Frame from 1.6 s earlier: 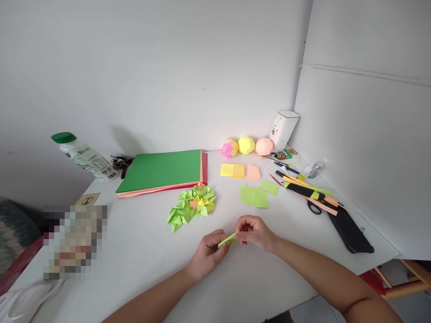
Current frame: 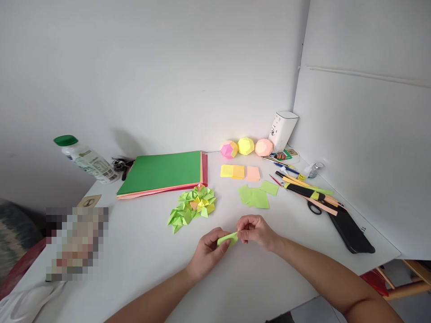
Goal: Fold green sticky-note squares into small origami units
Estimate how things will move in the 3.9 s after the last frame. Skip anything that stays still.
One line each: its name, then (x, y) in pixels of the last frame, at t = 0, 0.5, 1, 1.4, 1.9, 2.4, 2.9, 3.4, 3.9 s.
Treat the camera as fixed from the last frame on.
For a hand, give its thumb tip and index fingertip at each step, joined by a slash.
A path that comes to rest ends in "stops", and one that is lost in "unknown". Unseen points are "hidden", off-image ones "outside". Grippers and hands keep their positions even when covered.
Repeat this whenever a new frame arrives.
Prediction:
left hand: (230, 240)/(234, 240) (231, 239)/(234, 238) (230, 237)/(229, 239) (230, 236)/(226, 242) stops
right hand: (238, 235)/(241, 233) (234, 235)/(231, 234) (234, 237)/(231, 237) (234, 237)/(233, 239) (234, 236)/(233, 239) (234, 237)/(233, 240) (233, 240)/(232, 242) (234, 240)/(232, 242) (234, 238)/(235, 241)

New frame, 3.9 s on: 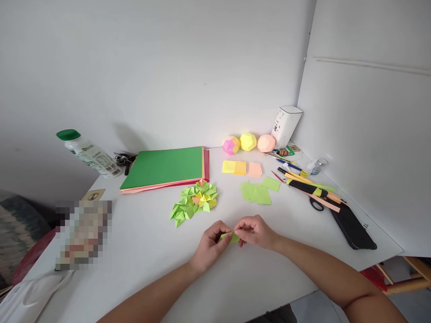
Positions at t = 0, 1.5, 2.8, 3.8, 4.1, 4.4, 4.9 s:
left hand: (231, 232)/(230, 239) (229, 231)/(225, 238) (232, 239)/(232, 223) (232, 238)/(237, 225) (229, 231)/(233, 230) (232, 235)/(237, 224) (233, 235)/(239, 226)
right hand: (236, 232)/(237, 236) (237, 235)/(236, 236) (236, 232)/(242, 235) (236, 232)/(232, 227) stops

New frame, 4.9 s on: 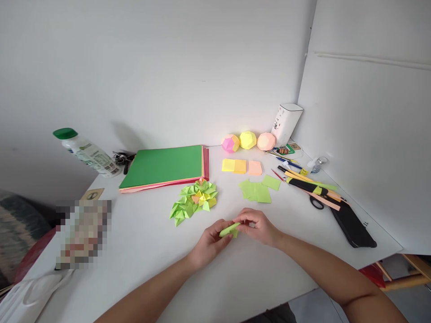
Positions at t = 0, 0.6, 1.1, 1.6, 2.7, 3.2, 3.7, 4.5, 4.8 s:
green sticky-note origami piece: (230, 231) (232, 233) (232, 233) (232, 234) (233, 235) (235, 238) (235, 238) (234, 242) (235, 243)
left hand: (233, 235)/(239, 226) (234, 234)/(236, 230) (234, 234)/(237, 232) (234, 234)/(236, 233) (234, 232)/(232, 229) (232, 231)/(228, 233) (230, 229)/(225, 234) (233, 233)/(230, 236) (233, 234)/(228, 237)
right hand: (237, 228)/(233, 224) (236, 229)/(235, 227) (236, 229)/(236, 229) (236, 230)/(236, 231) (237, 230)/(233, 230) (237, 231)/(234, 233) (236, 231)/(234, 233) (234, 234)/(233, 236) (234, 235)/(235, 237)

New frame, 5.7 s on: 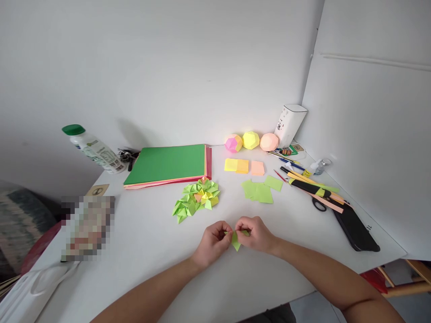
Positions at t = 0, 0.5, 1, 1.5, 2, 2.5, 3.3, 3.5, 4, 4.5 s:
green sticky-note origami piece: (236, 240) (236, 238) (235, 228) (233, 232) (233, 235) (233, 235) (232, 233) (231, 232) (234, 237) (237, 237)
left hand: (236, 232)/(230, 237) (232, 227)/(227, 233) (230, 224)/(226, 218) (230, 228)/(229, 216) (233, 230)/(231, 224) (234, 232)/(234, 223) (233, 231)/(232, 221) (233, 230)/(233, 223) (234, 232)/(236, 235) (234, 232)/(238, 232)
right hand: (239, 234)/(240, 237) (240, 231)/(242, 234) (240, 224)/(237, 233) (239, 224)/(236, 221) (239, 228)/(235, 226) (239, 229)/(235, 228) (238, 235)/(232, 230) (238, 233)/(231, 229) (238, 230)/(233, 228) (237, 229)/(235, 230)

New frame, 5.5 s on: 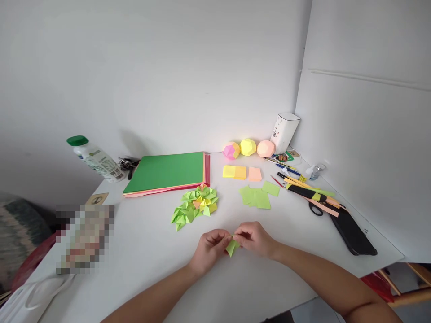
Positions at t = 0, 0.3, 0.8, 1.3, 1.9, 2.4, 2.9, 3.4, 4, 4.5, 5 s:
green sticky-note origami piece: (232, 247) (232, 247) (234, 247) (233, 250) (231, 232) (232, 236) (232, 237) (229, 235) (233, 237) (232, 240) (232, 242)
left hand: (233, 235)/(232, 243) (231, 232)/(229, 242) (232, 234)/(225, 251) (233, 237)/(228, 245) (231, 233)/(228, 237) (232, 235)/(226, 226) (233, 238)/(232, 230) (233, 236)/(233, 233) (233, 237)/(238, 236) (232, 236)/(237, 239) (232, 236)/(233, 243)
right hand: (236, 237)/(237, 243) (236, 238)/(240, 243) (238, 237)/(243, 241) (235, 239)/(239, 243) (235, 233)/(232, 225) (237, 233)/(232, 229) (237, 233)/(233, 233) (236, 237)/(231, 236) (235, 235)/(236, 238) (235, 236)/(236, 239) (235, 238)/(238, 243)

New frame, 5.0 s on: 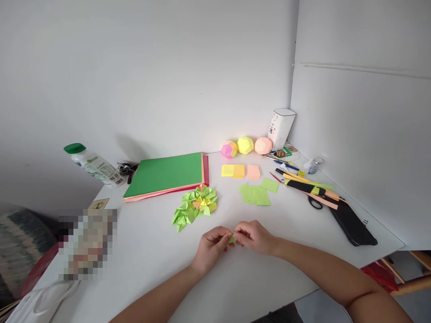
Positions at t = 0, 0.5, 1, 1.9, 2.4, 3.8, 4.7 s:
green sticky-note origami piece: (232, 240) (233, 240) (232, 227) (229, 229) (229, 234) (231, 232) (233, 234)
left hand: (232, 233)/(233, 240) (231, 232)/(225, 242) (222, 226)/(221, 249) (229, 230)/(230, 241) (230, 230)/(232, 242) (234, 232)/(238, 234) (235, 236)/(236, 234)
right hand: (236, 236)/(239, 240) (237, 236)/(241, 241) (240, 226)/(241, 232) (238, 234)/(234, 231) (235, 236)/(234, 237) (237, 235)/(235, 243) (234, 233)/(237, 232)

